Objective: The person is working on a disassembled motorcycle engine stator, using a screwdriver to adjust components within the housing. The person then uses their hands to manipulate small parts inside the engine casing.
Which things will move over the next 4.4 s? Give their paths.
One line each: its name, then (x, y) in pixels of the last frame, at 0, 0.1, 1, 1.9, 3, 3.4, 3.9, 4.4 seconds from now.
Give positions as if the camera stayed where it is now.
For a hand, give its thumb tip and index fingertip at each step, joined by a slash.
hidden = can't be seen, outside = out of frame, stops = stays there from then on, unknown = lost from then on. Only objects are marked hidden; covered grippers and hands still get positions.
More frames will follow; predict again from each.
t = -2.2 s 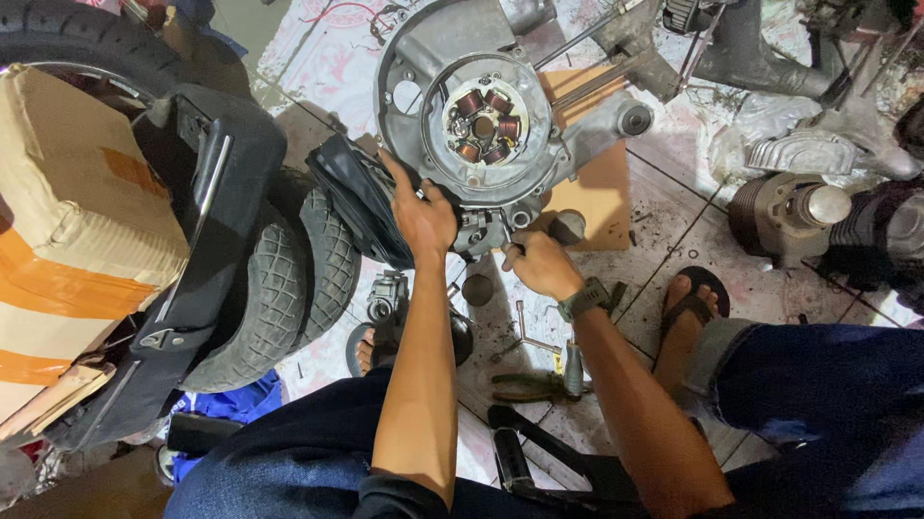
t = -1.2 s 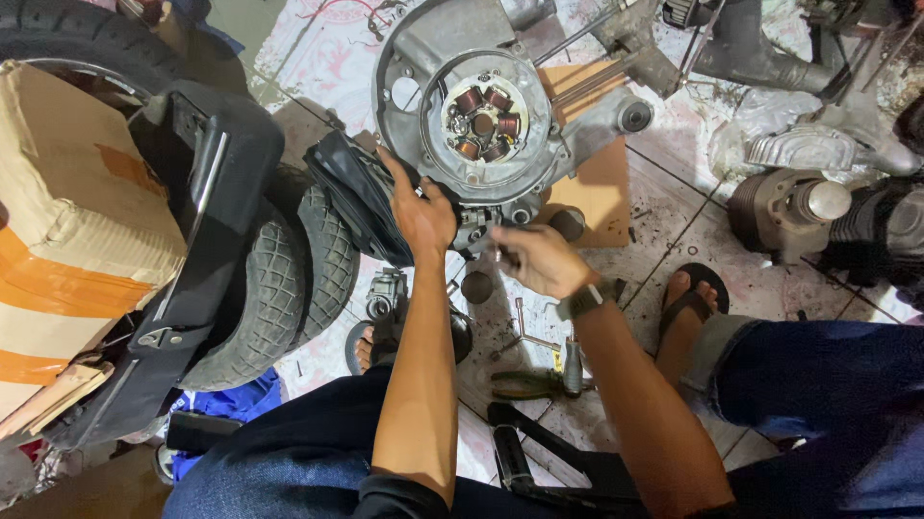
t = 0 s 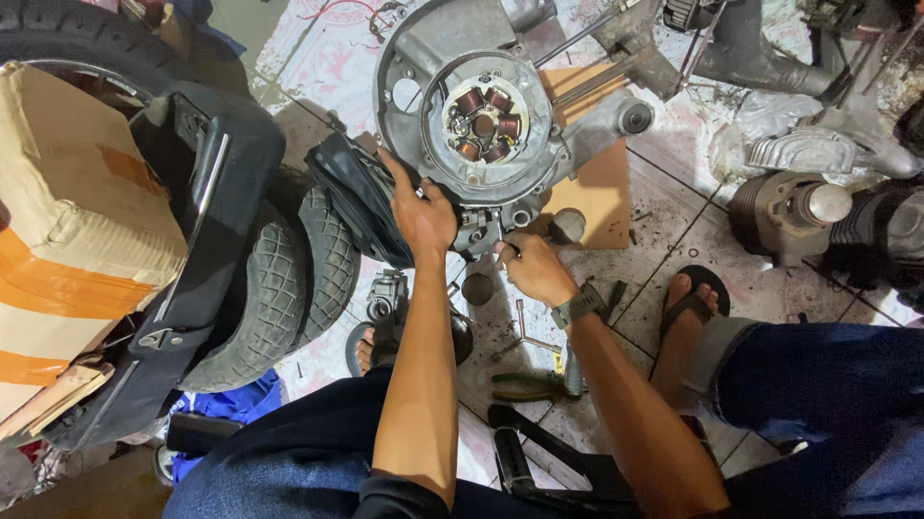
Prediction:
right hand: (501, 248)/(496, 254) (482, 241)/(481, 251) (502, 259)/(499, 260) (498, 216)/(502, 230) (496, 208)/(499, 220) stops

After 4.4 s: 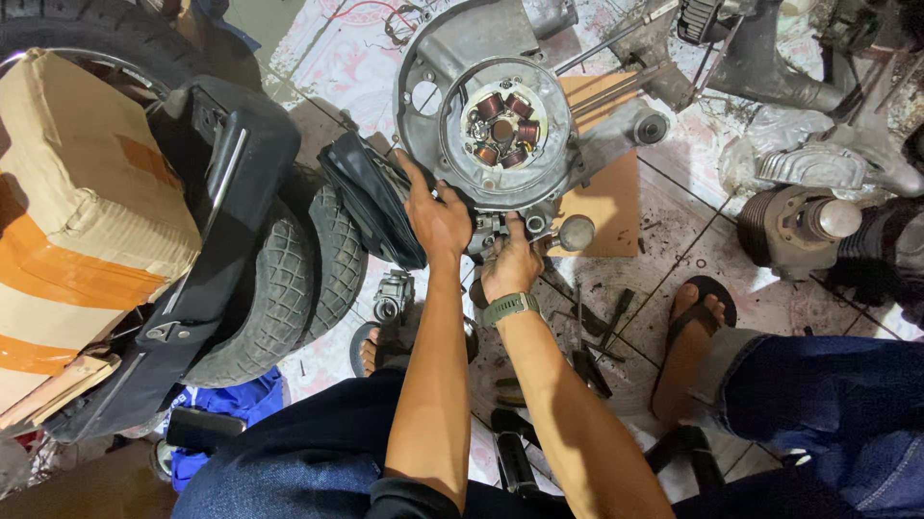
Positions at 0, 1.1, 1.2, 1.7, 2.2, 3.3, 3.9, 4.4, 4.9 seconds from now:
right hand: (508, 212)/(515, 225) (505, 213)/(518, 224) (506, 215)/(517, 227) (510, 206)/(522, 218) (513, 216)/(510, 232) (512, 241)/(517, 254) (503, 241)/(496, 253) (512, 258)/(513, 256) (515, 248)/(524, 246)

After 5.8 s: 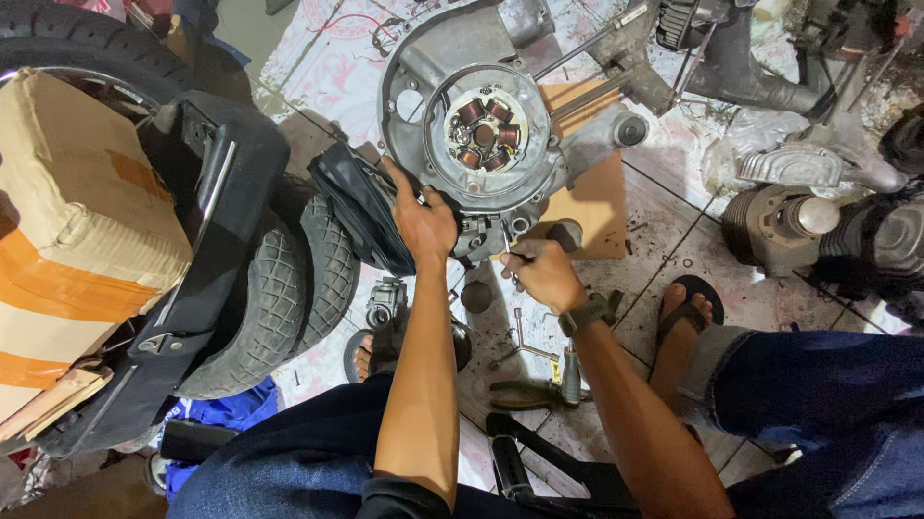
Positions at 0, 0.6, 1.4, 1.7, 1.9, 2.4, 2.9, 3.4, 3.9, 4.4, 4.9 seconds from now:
right hand: (507, 257)/(509, 258) (510, 245)/(511, 240) (506, 253)/(508, 246) (491, 247)/(497, 247) (490, 244)/(499, 250) (507, 252)/(507, 244) (488, 256)/(497, 257) (511, 249)/(513, 242) stops

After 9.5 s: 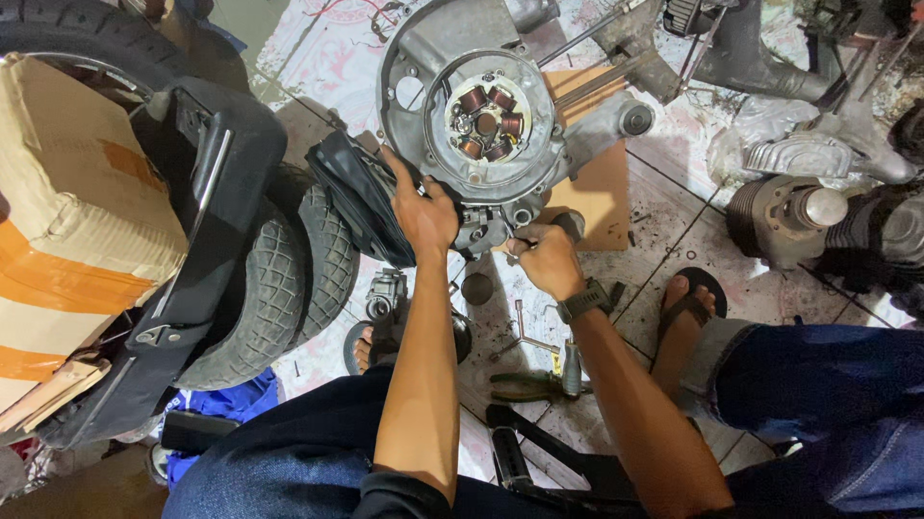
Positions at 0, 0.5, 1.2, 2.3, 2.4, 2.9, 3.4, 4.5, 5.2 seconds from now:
right hand: (510, 242)/(512, 233) (513, 240)/(511, 233) (493, 221)/(501, 232) (496, 222)/(500, 230) (485, 227)/(497, 233) (512, 249)/(511, 238) (516, 238)/(515, 229) (510, 245)/(511, 234) (503, 255)/(505, 248)

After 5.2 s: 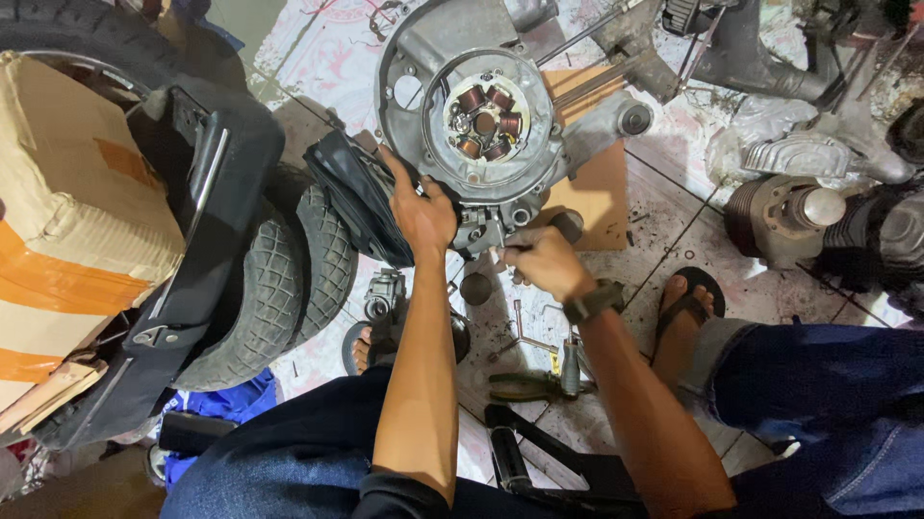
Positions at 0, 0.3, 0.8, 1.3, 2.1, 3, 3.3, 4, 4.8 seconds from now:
right hand: (502, 254)/(503, 248) (511, 250)/(506, 240) (487, 240)/(488, 239) (508, 246)/(509, 238) (495, 252)/(498, 255) (485, 220)/(493, 234) (504, 252)/(502, 246) stops

